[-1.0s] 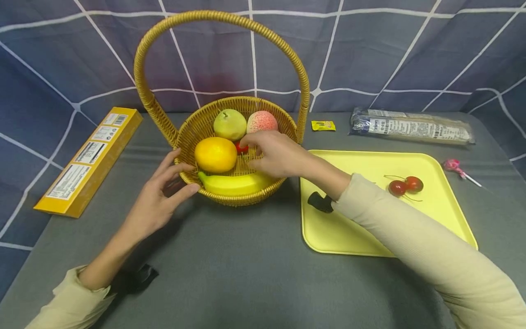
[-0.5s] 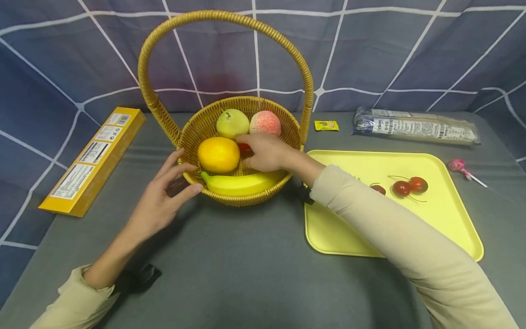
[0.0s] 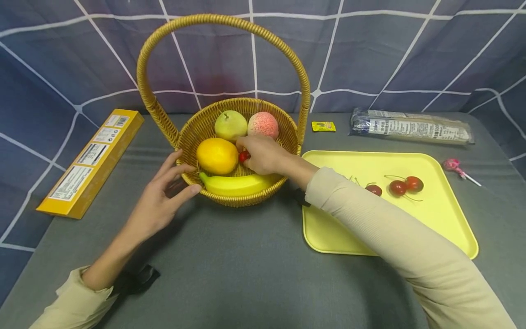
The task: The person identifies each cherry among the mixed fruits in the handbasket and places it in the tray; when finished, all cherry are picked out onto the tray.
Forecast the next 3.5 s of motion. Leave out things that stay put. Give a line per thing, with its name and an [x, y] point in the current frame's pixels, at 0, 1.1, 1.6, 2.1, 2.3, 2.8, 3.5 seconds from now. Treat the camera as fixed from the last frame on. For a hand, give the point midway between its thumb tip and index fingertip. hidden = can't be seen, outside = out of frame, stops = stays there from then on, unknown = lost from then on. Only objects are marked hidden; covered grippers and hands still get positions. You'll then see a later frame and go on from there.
bright red cherry: [244, 156] [270, 157] [336, 173] [395, 186] [405, 195] [413, 197] [406, 198]
right hand: [240, 158] [262, 159] [332, 179] [395, 191] [406, 196] [411, 198] [413, 197]

